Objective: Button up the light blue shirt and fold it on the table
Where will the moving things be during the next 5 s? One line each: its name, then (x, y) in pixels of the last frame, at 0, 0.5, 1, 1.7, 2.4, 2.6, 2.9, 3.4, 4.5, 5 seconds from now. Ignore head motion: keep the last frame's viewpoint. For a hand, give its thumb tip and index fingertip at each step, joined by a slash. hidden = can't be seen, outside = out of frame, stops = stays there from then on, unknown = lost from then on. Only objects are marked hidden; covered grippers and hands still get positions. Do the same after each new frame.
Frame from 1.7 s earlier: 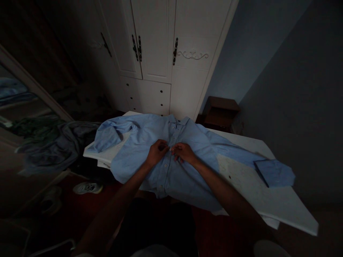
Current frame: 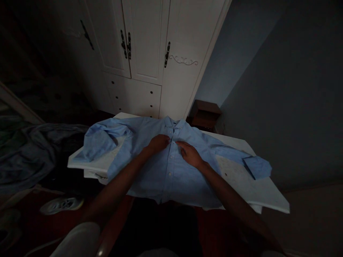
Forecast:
left hand: (168, 142)/(170, 143) (171, 146)/(172, 145) (173, 142)/(174, 144) (174, 141)/(176, 143) (173, 140)/(174, 142) (173, 140)/(174, 143) (175, 145)/(175, 143) stops
right hand: (183, 150)/(174, 143) (178, 145)/(169, 140) stops

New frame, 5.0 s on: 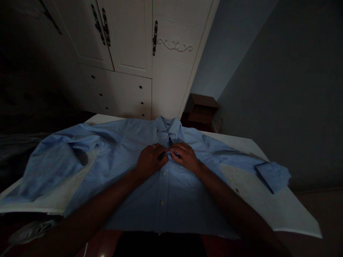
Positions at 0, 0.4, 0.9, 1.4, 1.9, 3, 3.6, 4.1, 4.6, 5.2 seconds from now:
left hand: (166, 155)/(167, 152) (165, 154)/(166, 155) (166, 155)/(169, 146) (165, 155)/(168, 148) (165, 151)/(164, 146) (167, 150)/(165, 145) (167, 149)/(164, 144) (166, 151)/(165, 145) (165, 154)/(165, 147) (162, 155)/(159, 142)
right hand: (171, 152)/(169, 152) (171, 153)/(167, 152) (172, 153)/(167, 151) (172, 152)/(167, 151) (172, 153)/(170, 154) (170, 153)/(170, 154) (169, 153)/(169, 155) (168, 154)/(169, 156) (171, 151)/(171, 148) (180, 161)/(183, 146)

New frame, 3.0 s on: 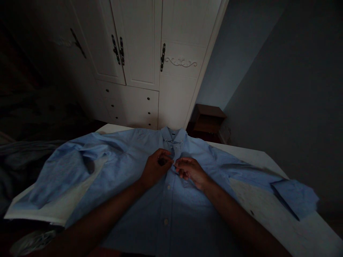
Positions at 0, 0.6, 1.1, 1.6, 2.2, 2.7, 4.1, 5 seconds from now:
left hand: (172, 161)/(170, 155) (173, 160)/(169, 154) (171, 162)/(170, 156) (170, 164)/(170, 158) (167, 166)/(164, 152) (165, 164)/(161, 150) (169, 162)/(162, 151) (168, 150)/(165, 146)
right hand: (175, 164)/(175, 165) (174, 164)/(175, 166) (173, 166)/(174, 167) (177, 162)/(176, 159) (186, 173)/(189, 157) (188, 173)/(191, 159) (185, 166)/(177, 153) (186, 150)/(184, 149)

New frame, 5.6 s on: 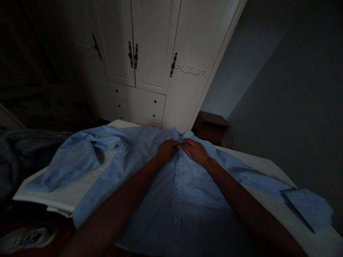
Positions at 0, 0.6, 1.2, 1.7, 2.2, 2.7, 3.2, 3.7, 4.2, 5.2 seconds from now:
left hand: (178, 147)/(181, 148) (181, 147)/(184, 145) (179, 147)/(184, 147) (180, 147)/(185, 147) (185, 154)/(185, 143) (183, 154)/(184, 140) (182, 149)/(182, 142) (180, 148)/(181, 145) stops

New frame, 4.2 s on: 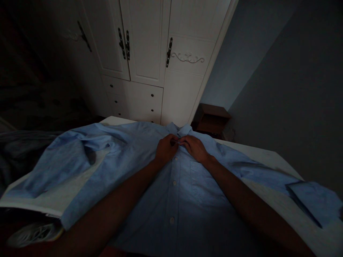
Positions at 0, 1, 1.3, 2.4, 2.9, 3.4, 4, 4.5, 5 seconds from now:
left hand: (177, 144)/(179, 140) (178, 145)/(181, 141) (177, 144)/(181, 141) (180, 143)/(183, 135) (179, 142)/(181, 137) (179, 142)/(179, 138) (179, 142)/(180, 136) (178, 141)/(176, 135) (179, 139)/(175, 134)
right hand: (180, 143)/(179, 143) (182, 144)/(181, 142) (182, 144)/(180, 141) (186, 142)/(182, 141) (186, 141)/(182, 140) (186, 140)/(182, 139) (186, 140)/(184, 136) (182, 142)/(182, 142) (180, 143)/(181, 143)

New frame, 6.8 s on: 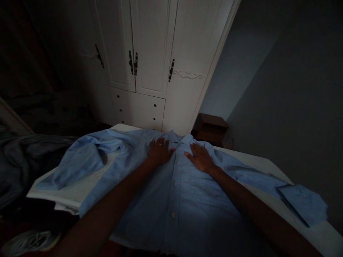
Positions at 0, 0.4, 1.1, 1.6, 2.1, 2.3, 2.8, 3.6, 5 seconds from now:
light blue button-up shirt: (175, 190) (175, 191) (177, 172) stops
left hand: (174, 149)/(168, 141) (171, 138)/(167, 140) (176, 141)/(180, 142) (177, 140)/(180, 140) (180, 137)/(182, 137) (182, 137)/(183, 138) (183, 137)/(182, 138) (183, 137)/(183, 136) (182, 141)/(184, 141)
right hand: (185, 154)/(190, 146) (191, 142)/(186, 136) (184, 141)/(181, 139) (183, 141)/(181, 141) stops

